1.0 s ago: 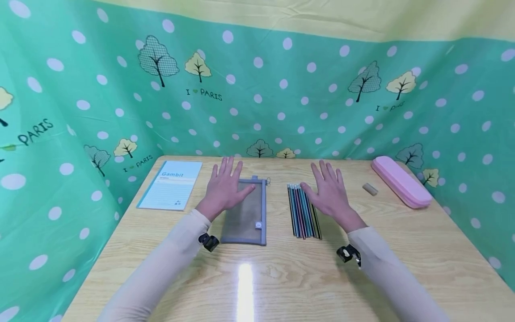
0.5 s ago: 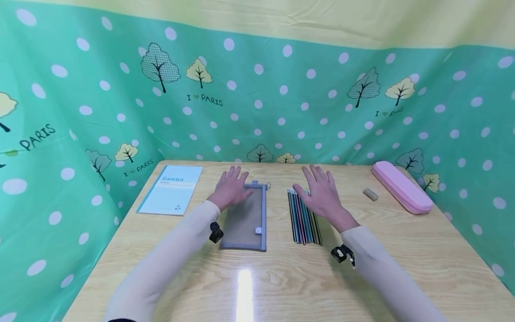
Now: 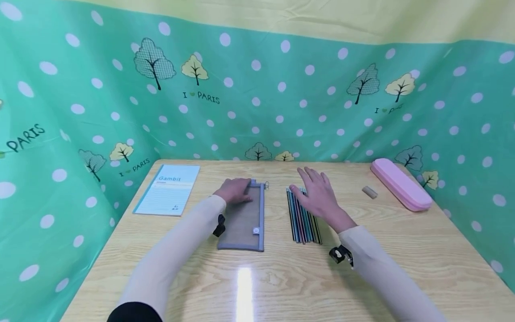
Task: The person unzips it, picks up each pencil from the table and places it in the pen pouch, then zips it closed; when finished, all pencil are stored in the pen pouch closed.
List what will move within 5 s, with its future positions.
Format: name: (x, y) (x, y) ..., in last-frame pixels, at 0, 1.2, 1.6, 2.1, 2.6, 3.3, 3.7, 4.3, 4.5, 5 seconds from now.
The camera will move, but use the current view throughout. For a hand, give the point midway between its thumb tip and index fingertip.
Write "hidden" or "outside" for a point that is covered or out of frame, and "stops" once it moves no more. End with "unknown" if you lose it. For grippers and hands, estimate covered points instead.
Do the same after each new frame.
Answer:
left hand: (249, 189) (266, 183) (265, 182) (262, 175) (254, 176) (238, 169) (236, 170) stops
right hand: (293, 177) (267, 187) (269, 185) (268, 189) (265, 200) (268, 214) (272, 219) (278, 224) (279, 223) (280, 220)

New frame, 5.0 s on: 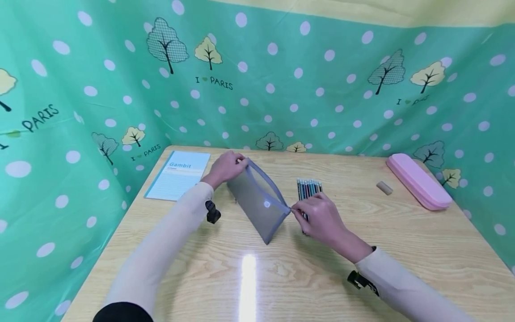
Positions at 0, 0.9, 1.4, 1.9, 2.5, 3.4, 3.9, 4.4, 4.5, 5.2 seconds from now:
gray mesh zipper pouch: (259, 200) (256, 205) (247, 199) (251, 202) (257, 205) (247, 198) (258, 199) (262, 202) (262, 202) (266, 204)
black striped pencil: hidden hidden (326, 210) (326, 210) (329, 212) (323, 210) (311, 197) (305, 194) (305, 194) (288, 190)
left hand: (245, 161) (230, 186) (231, 181) (238, 181) (238, 189) (228, 183) (243, 186) (251, 189) stops
right hand: (291, 212) (289, 210) (317, 194) (324, 204) (324, 205) (320, 197) (309, 184) (302, 183) (302, 184) (286, 179)

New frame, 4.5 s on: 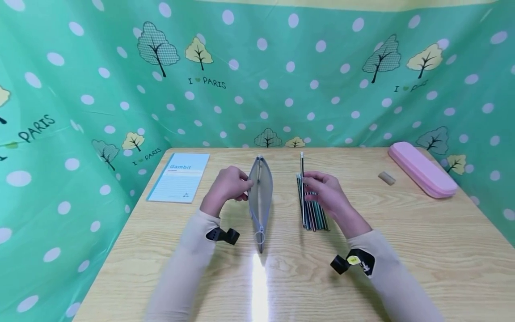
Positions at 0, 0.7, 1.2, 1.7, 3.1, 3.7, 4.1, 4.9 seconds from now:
black striped pencil: (303, 189) (286, 185) (274, 185) (267, 191) hidden hidden hidden hidden
right hand: (299, 178) (284, 174) (271, 175) (264, 182) (307, 178) (318, 196) (318, 198) (321, 187)

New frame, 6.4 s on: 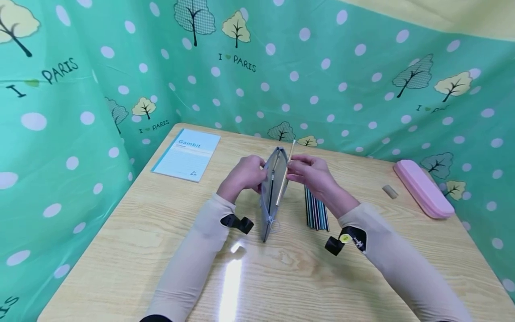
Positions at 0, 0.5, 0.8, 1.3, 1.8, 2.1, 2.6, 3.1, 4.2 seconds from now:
dark blue striped pencil: (324, 209) (324, 209) (324, 209) (324, 209) (324, 209) (324, 209) (323, 202) (326, 205) (310, 185)
right hand: (288, 160) (283, 163) (280, 164) (294, 160) (326, 175) (326, 186) (322, 191) (323, 194) (310, 173)

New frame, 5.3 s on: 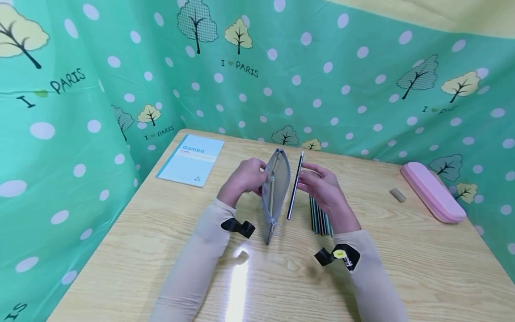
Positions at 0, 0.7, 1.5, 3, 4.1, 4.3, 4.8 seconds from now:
dark blue striped pencil: (295, 185) (284, 178) (283, 179) hidden hidden hidden hidden
right hand: (299, 170) (289, 161) (285, 165) (331, 172) (327, 197) (326, 200) (329, 193)

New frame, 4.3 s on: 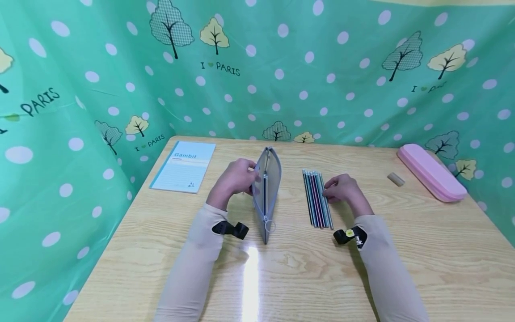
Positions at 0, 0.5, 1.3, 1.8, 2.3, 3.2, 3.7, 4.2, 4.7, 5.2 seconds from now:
light blue pencil: (327, 201) (330, 197) (313, 184) (309, 182) (306, 180) (285, 182) (279, 175) (277, 175) hidden hidden
right hand: (322, 192) (325, 185) (311, 170) (307, 168) (303, 169) (285, 169) (280, 163) (277, 164) (283, 160) (317, 164)

